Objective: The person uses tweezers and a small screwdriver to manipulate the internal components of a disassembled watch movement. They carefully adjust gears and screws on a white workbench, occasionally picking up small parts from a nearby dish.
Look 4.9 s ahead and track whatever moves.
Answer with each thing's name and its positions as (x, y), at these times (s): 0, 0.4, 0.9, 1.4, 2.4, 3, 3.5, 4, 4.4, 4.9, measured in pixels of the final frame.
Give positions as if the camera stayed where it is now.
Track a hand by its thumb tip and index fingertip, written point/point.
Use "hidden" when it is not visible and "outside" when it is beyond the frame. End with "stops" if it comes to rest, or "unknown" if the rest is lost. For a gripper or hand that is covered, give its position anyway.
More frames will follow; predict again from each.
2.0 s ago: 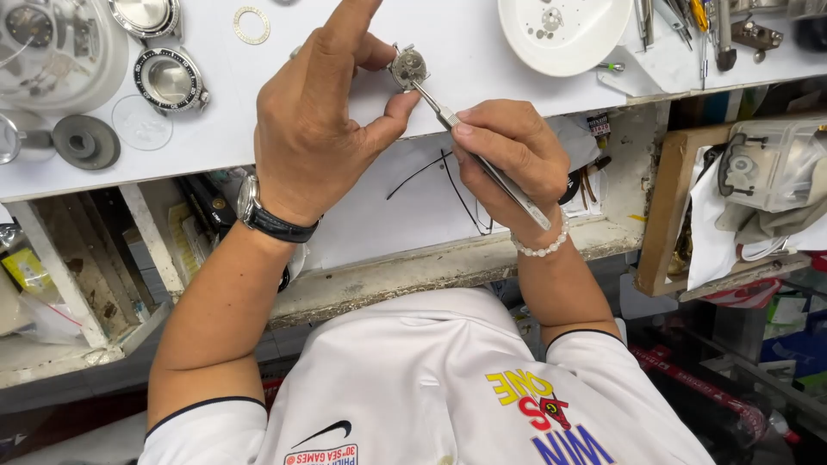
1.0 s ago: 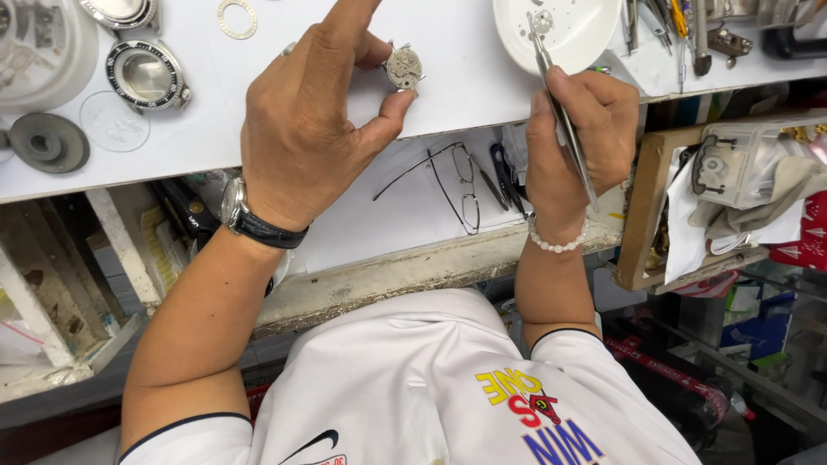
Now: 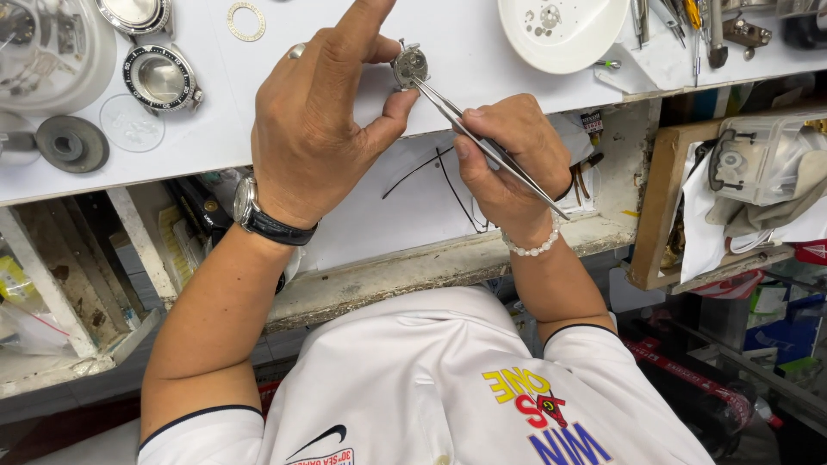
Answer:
metal tweezers: (488, 146) (490, 145) (548, 137) (604, 112) hidden hidden hidden hidden hidden hidden
small screwdriver with green band: (605, 65) (605, 65) (605, 65) (605, 65) (605, 65) hidden hidden (608, 63) (547, 100) (494, 105)
left hand: (403, 75)/(382, 4) (404, 78)/(384, 4) (401, 76)/outside (404, 78)/outside (424, 84)/outside (411, 82)/outside (405, 86)/outside (422, 77)/outside (426, 82)/outside (428, 102)/outside
right hand: (460, 137)/(468, 121) (462, 135)/(468, 120) (518, 115)/(529, 99) (579, 78)/(593, 66) outside unknown

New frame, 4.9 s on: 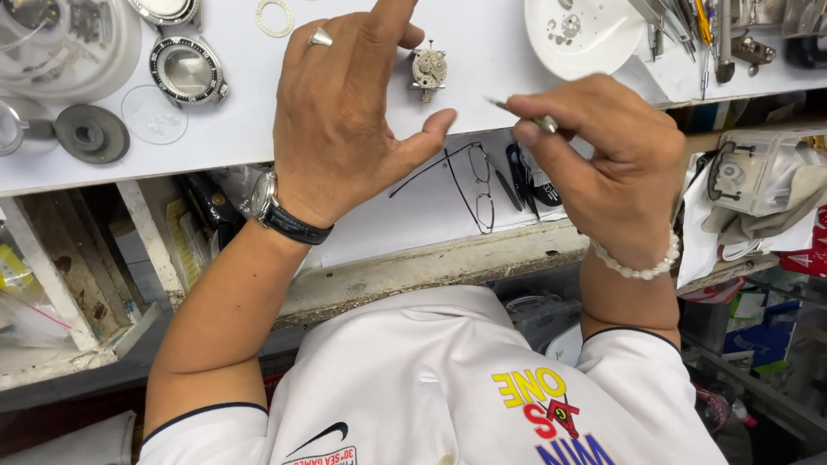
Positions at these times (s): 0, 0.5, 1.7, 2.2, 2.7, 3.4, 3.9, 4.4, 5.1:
small screwdriver with green band: (523, 114) (500, 28) (483, 52) (474, 55) (466, 56) (470, 55) stops
left hand: (452, 107)/outside (431, 88)/(410, 0) (429, 91)/(412, 6) (432, 90)/(413, 8) (429, 92)/(412, 10) stops
right hand: (518, 117)/(517, 104) (502, 35)/outside (478, 61)/(534, 16) (472, 62)/(522, 18) (467, 59)/(501, 22) (469, 59)/(506, 19) (464, 58)/(511, 24) (468, 57)/(511, 21) (473, 55)/(517, 19)

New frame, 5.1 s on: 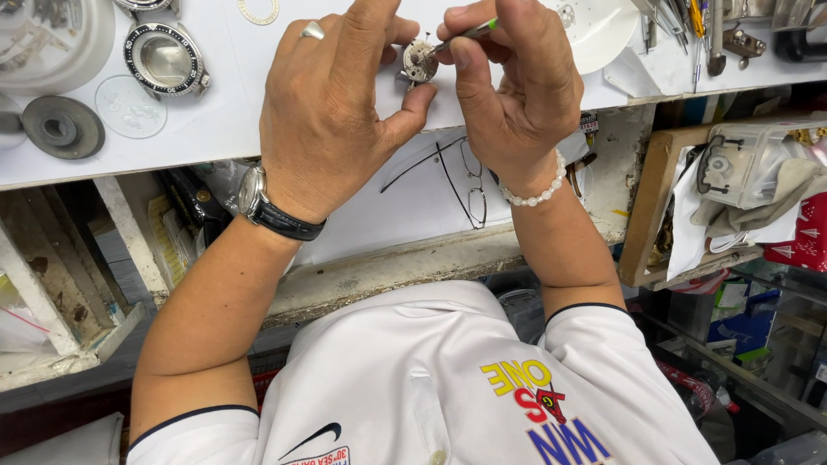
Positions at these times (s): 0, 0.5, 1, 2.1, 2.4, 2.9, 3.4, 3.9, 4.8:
small screwdriver with green band: (465, 36) (461, 38) (460, 40) (467, 29) (467, 32) (461, 33) (495, 30) (476, 41) (459, 47)
right hand: (467, 42)/(515, 2) (461, 44)/(504, 5) (461, 43)/(498, 9) (454, 33)/outside (457, 30)/outside (467, 34)/outside (508, 23)/outside (487, 44)/(535, 3) (463, 38)/(502, 15)

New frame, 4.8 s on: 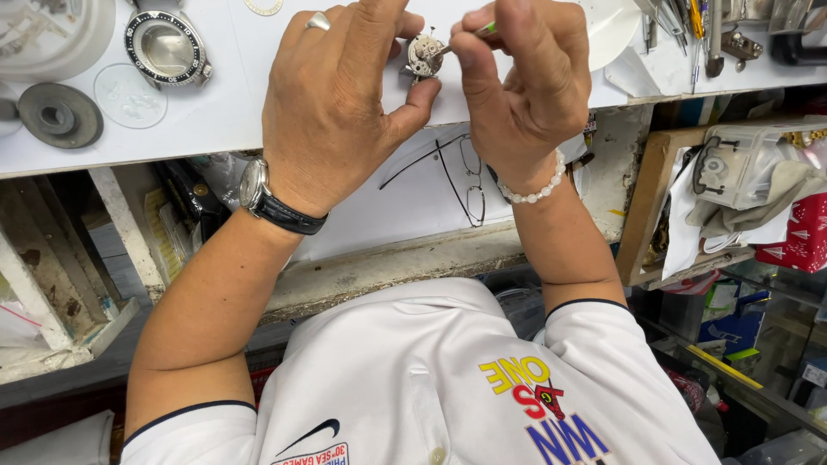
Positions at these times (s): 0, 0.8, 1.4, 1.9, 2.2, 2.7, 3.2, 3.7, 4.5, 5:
metal tweezers: hidden hidden hidden hidden hidden hidden (689, 82) (509, 137) (497, 162) (507, 143)
small screwdriver with green band: (468, 39) (472, 37) (476, 34) (485, 25) (526, 26) (512, 18) stops
left hand: (426, 76)/outside (424, 79)/outside (426, 76)/outside (426, 76)/outside (422, 74)/outside (427, 73)/outside (429, 69)/outside (446, 70)/outside (468, 79)/(496, 58) (459, 78)/outside
right hand: (470, 31)/(513, 6) (465, 40)/(518, 5) (483, 38)/outside (507, 36)/outside (533, 18)/outside unknown

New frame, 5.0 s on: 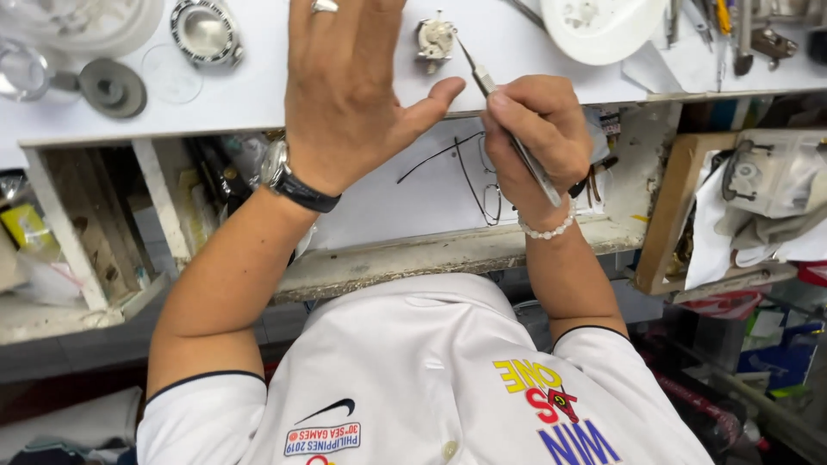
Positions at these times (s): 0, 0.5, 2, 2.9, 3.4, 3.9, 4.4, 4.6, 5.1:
metal tweezers: (509, 127) (624, 98) (511, 113) (511, 114) (504, 109) (520, 126) (512, 122) (509, 120) (509, 116)
watch movement in metal holder: (435, 40) (438, 37) (435, 36) (436, 36) (420, 27) (444, 45) (434, 42) stops
left hand: (466, 66)/outside (443, 51)/outside (442, 58)/outside (442, 54)/outside (434, 40)/outside (455, 57)/outside (441, 58)/outside (444, 56)/outside (438, 36)/outside
right hand: (493, 107)/(495, 101) (610, 69)/(629, 55) (488, 97)/(496, 84) (488, 99)/(496, 86) (476, 83)/(487, 71) (497, 105)/(504, 92) (488, 107)/(497, 94) (487, 103)/(496, 90) (486, 91)/(496, 82)

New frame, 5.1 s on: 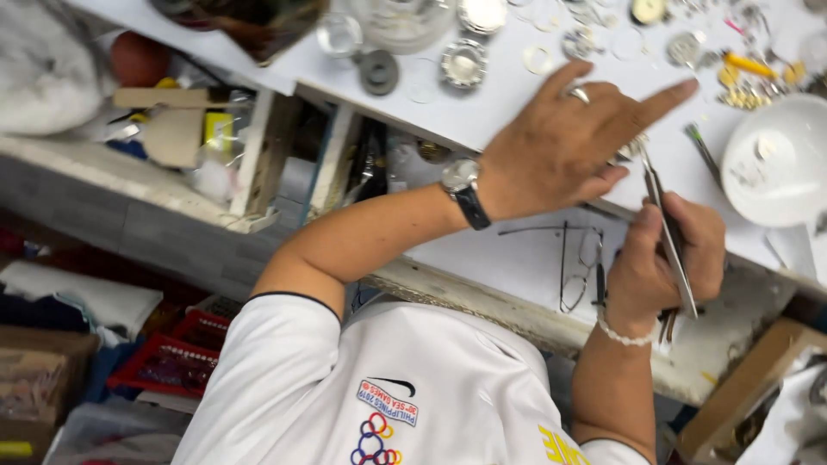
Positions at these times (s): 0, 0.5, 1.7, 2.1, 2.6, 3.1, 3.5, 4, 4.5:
left hand: (623, 145)/(684, 91) (614, 146)/(678, 93) (624, 164)/(678, 113) stops
right hand: (659, 203)/(668, 200) (656, 201)/(665, 200) (650, 219)/(668, 216) (664, 219)/(674, 212) stops

